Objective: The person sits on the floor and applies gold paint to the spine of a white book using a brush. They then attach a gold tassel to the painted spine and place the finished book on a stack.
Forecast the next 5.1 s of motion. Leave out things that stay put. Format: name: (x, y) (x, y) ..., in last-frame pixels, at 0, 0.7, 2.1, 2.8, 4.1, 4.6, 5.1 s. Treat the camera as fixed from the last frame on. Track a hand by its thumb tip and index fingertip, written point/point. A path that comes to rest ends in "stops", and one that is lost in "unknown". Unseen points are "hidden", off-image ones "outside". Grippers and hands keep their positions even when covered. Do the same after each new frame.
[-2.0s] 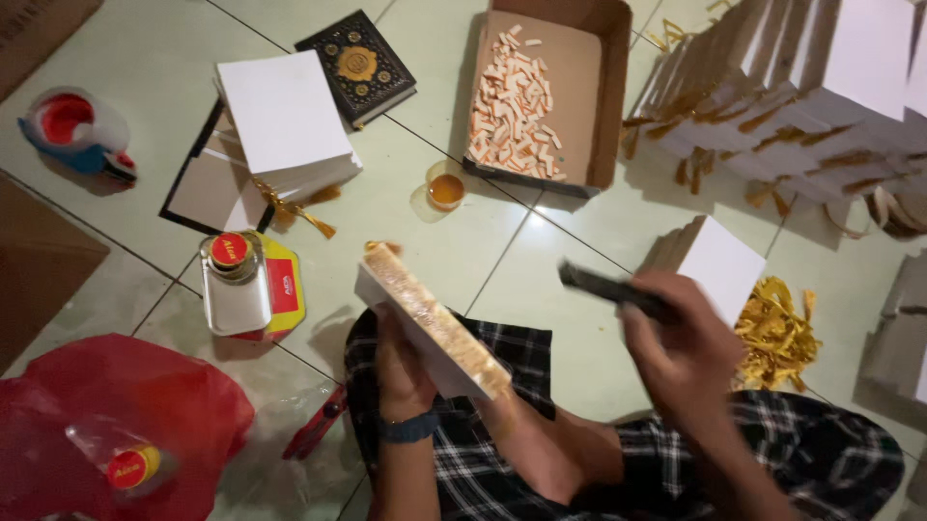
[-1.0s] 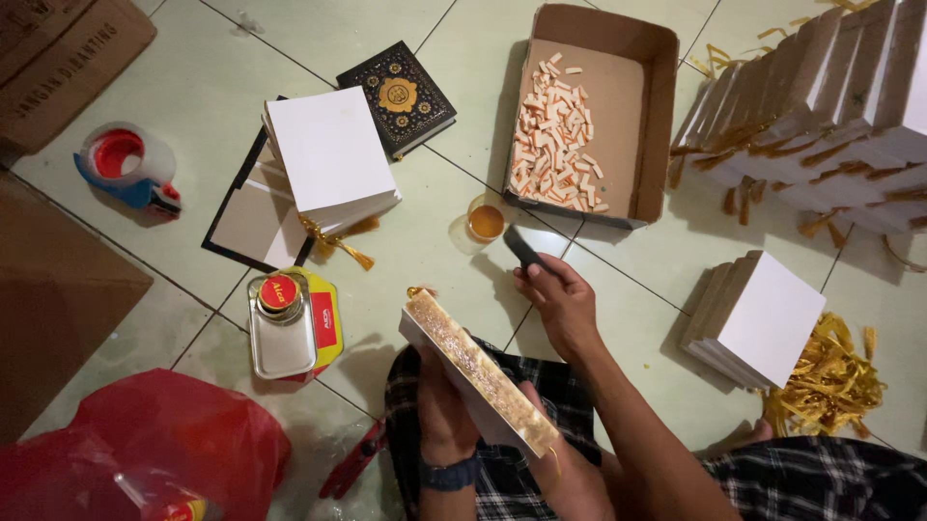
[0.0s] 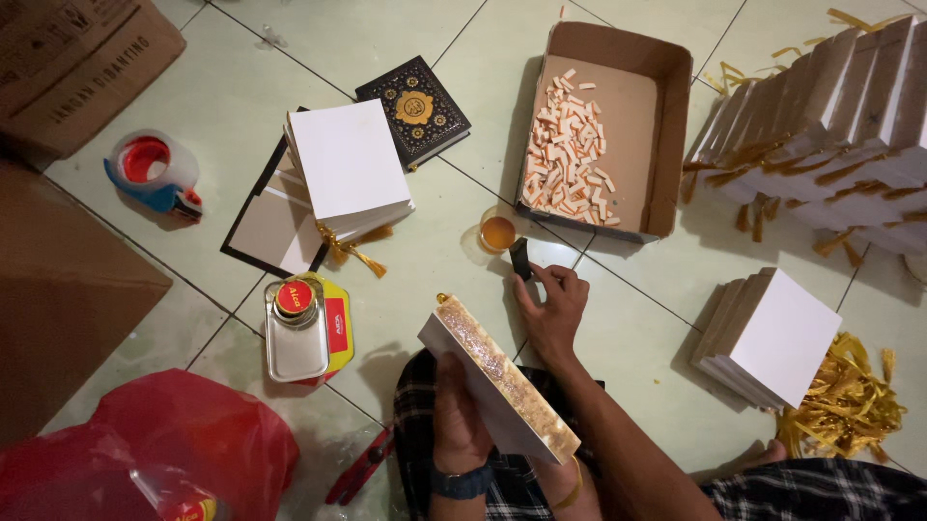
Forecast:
white book block: (498, 381) (517, 368) (592, 399) (609, 417) (610, 426) stops
gold tassel ribbon: (574, 485) (604, 480) outside outside outside outside outside
left hand: (449, 369)/(472, 346) (479, 357)/(491, 335) (575, 383)/(564, 356) (603, 383)/(606, 387) (603, 390)/(611, 385) (595, 391)/(600, 377) (600, 391)/(609, 375)
right hand: (519, 288)/(534, 275) (652, 465)/(608, 475) outside outside (693, 519)/(717, 494) (688, 512)/(713, 461) (702, 507)/(707, 495)

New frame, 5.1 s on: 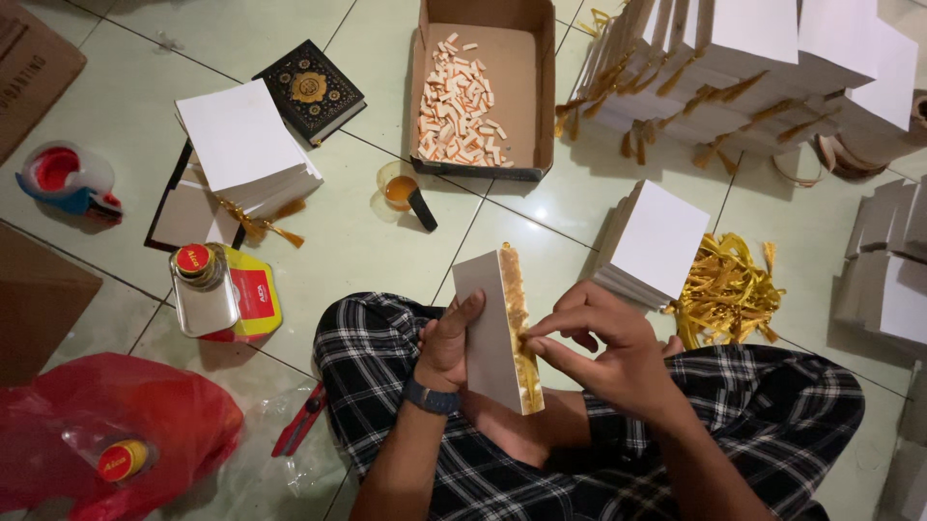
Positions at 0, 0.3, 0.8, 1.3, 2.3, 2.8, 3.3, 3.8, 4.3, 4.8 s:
white book block: (498, 330) (499, 328) (498, 328) (496, 328) (495, 329) (482, 321) (405, 292) (433, 289) (428, 291) (465, 298)
black glue brush: (423, 210) (423, 210) (423, 210) (423, 210) (423, 210) (423, 210) (423, 210) (458, 229) (511, 235) (549, 325)
small clear cup of amber glue: (398, 187) (398, 187) (398, 187) (398, 187) (398, 187) (398, 187) (398, 187) (419, 223) (440, 240) (440, 240)
gold tassel ribbon: (527, 369) (528, 368) (526, 367) (524, 360) (521, 361) (507, 353) (419, 307) (450, 306) (441, 307) (484, 321)
left hand: (485, 297)/(497, 286) (486, 296)/(498, 286) (485, 297)/(497, 286) (476, 302)/(488, 288) (473, 301)/(489, 286) (456, 298)/(480, 291) (372, 284)/(403, 288) (405, 267)/(429, 285) (393, 285)/(417, 285) (446, 276)/(474, 274)
right hand: (532, 350)/(530, 337) (529, 343)/(528, 336) (529, 343)/(534, 326) (556, 373)/(543, 346) (548, 413)/(531, 354) (576, 331)/(557, 311) (422, 246)/(445, 213) (455, 244)/(464, 231) (524, 250)/(522, 245) (573, 329)/(557, 319)

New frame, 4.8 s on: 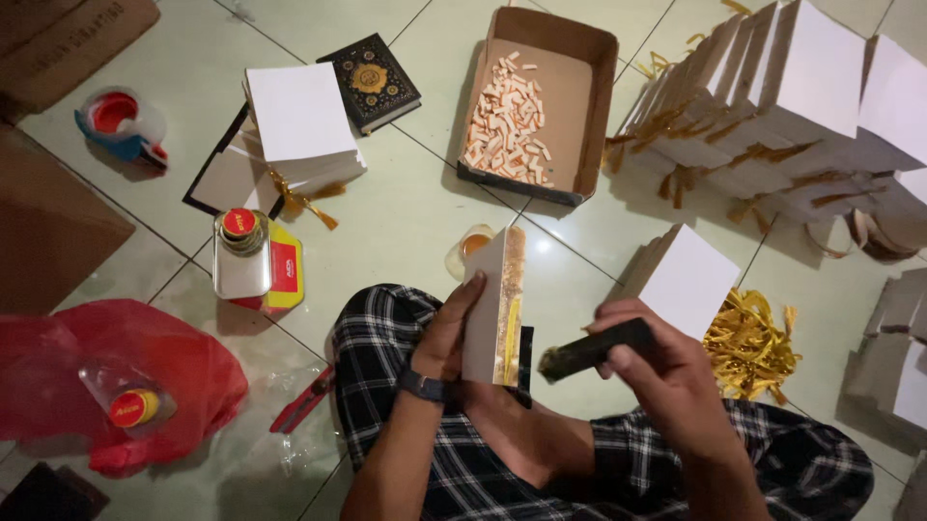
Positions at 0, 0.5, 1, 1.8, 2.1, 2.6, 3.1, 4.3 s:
white book block: (495, 308) (493, 310) (494, 311) (492, 311) (483, 314) (446, 299) (461, 305) (463, 319)
black glue brush: (594, 349) (540, 344) (531, 318) (543, 272) (608, 215) (515, 287) (502, 277) (497, 264)
gold tassel ribbon: (511, 334) (513, 327) (508, 339) (506, 346) (493, 343) (446, 324) (463, 334) (471, 350)
left hand: (483, 283)/(507, 286) (483, 284)/(512, 281) (483, 284)/(508, 280) (496, 274)/(505, 286) (482, 284)/(498, 294) (426, 277)/(450, 279) (439, 280)/(474, 297) (437, 292)/(461, 302)
right hand: (612, 357)/(595, 344) (545, 365)/(539, 337) (535, 341)/(538, 310) (548, 283)/(551, 267) (636, 243)/(641, 236) (516, 307)/(522, 286) (504, 297)/(504, 280) (534, 168)/(534, 179)

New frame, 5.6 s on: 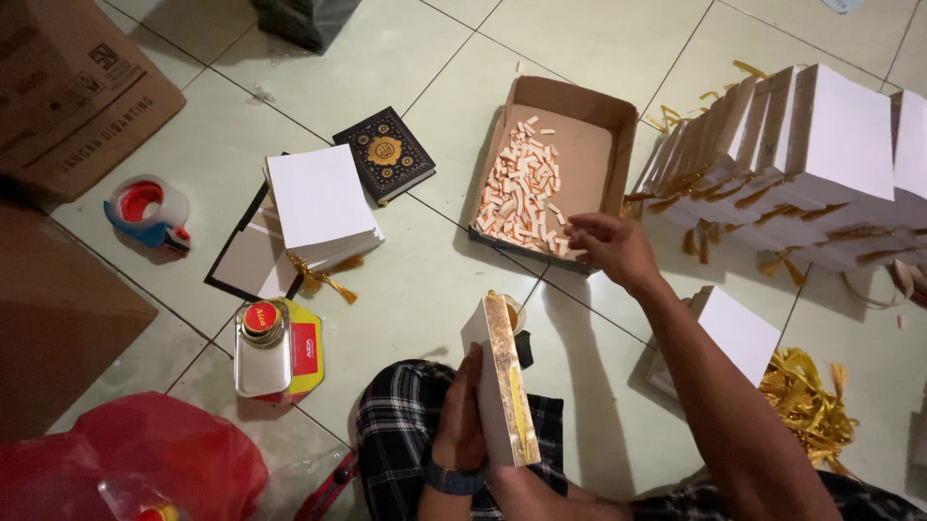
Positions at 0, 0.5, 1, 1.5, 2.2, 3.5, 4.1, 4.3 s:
white book block: (501, 379) (508, 382) (540, 401) (549, 403) (550, 401) (549, 398) (543, 396) (543, 393)
gold tassel ribbon: (519, 408) (528, 416) (556, 417) (572, 421) (574, 417) (572, 412) (566, 410) (562, 405)
small white and orange headband strip: (571, 234) (610, 378) (599, 495) (603, 489) (583, 492) (588, 485) (581, 480) (579, 478)
left hand: (476, 356)/(504, 350) (499, 356)/(521, 359) (521, 383)/(551, 381) (532, 382)/(543, 389) (534, 380)/(547, 381) (534, 379)/(547, 381) (529, 377)/(546, 381) (528, 369)/(541, 392)
right hand: (575, 244)/(571, 229) (618, 402)/(614, 385) (615, 511)/(616, 505) (629, 504)/(627, 503) (617, 513)/(602, 506) (607, 517)/(595, 498) (598, 520)/(587, 493) (605, 520)/(602, 485)

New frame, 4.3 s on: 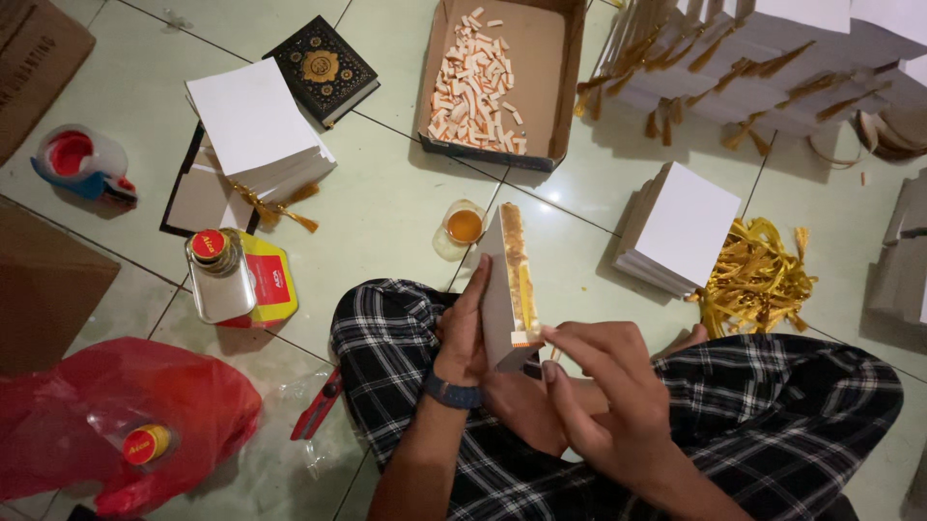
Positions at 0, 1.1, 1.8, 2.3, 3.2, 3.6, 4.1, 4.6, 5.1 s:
white book block: (507, 287) (507, 286) (504, 284) (499, 286) (486, 282) (493, 278) (509, 295) (554, 345) (556, 379)
gold tassel ribbon: (526, 295) (529, 291) (520, 294) (525, 296) (499, 288) (509, 284) (528, 306) (574, 374) (569, 414)
small white and orange headband strip: (526, 339) (530, 334) (523, 339) (532, 337) (511, 333) (520, 329) (535, 354) (569, 423) (557, 465)
small white and orange headband strip: (556, 352) (556, 352) (556, 352) (556, 352) (556, 352) (561, 342) (579, 331) (645, 348) (634, 319)
left hand: (489, 265)/(506, 287) (489, 266)/(504, 275) (481, 267)/(504, 272) (477, 269)/(499, 272) (465, 266)/(493, 266) (469, 260)/(495, 257) (496, 266)/(513, 273) (548, 308)/(559, 309) (497, 314)/(561, 322)
right hand: (552, 371)/(548, 340) (550, 368)/(533, 342) (545, 370)/(541, 352) (531, 366)/(529, 346) (578, 323)/(574, 304) (563, 363)/(560, 352) (582, 338)/(577, 327) (653, 361)/(647, 343) (649, 330)/(641, 311)

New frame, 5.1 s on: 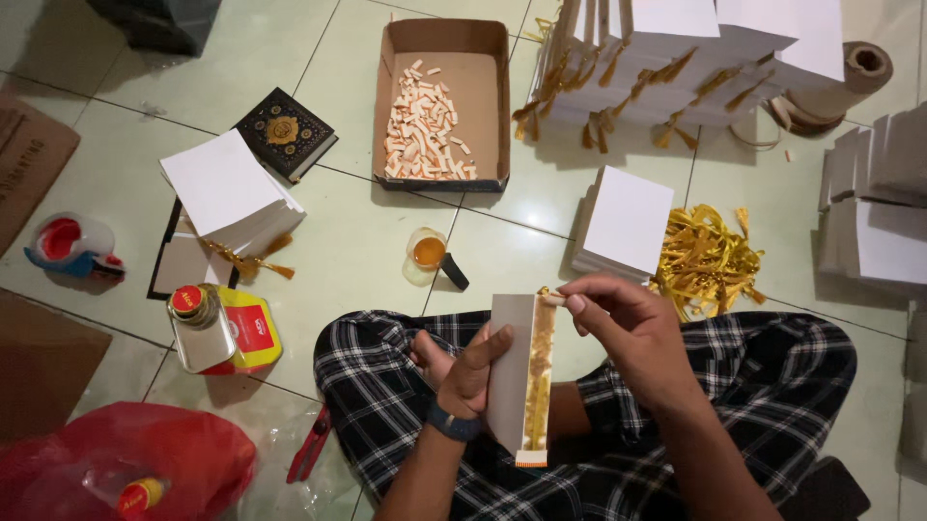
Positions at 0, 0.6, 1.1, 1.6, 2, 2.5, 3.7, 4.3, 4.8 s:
white book block: (521, 376) (526, 381) (525, 382) (516, 381) (519, 387) (522, 389) (531, 352) (528, 366) (522, 369)
gold tassel ribbon: (537, 408) (541, 413) (542, 415) (520, 415) (525, 420) (530, 424) (564, 308) (554, 314) (548, 319)
small white and orange headband strip: (532, 459) (533, 463) (535, 463) (510, 463) (513, 468) (522, 474) hidden hidden hidden
small white and orange headband strip: (553, 300) (556, 304) (555, 306) (538, 305) (550, 307) (553, 314) (584, 320) (581, 330) (573, 334)
left hand: (458, 324)/(520, 323) (526, 336)/(537, 323) (526, 338)/(537, 326) (514, 341)/(523, 324) (514, 341)/(525, 323) (511, 345)/(519, 329) (459, 356)/(539, 341) (534, 366)/(526, 352) (506, 366)/(520, 352)
right hand: (573, 309)/(566, 294) (567, 310)/(563, 300) (564, 314)/(565, 305) (585, 299)/(571, 289) (549, 316)/(540, 303) (553, 323)/(541, 314) (586, 342)/(595, 296) (577, 351)/(578, 311) (571, 354)/(573, 317)

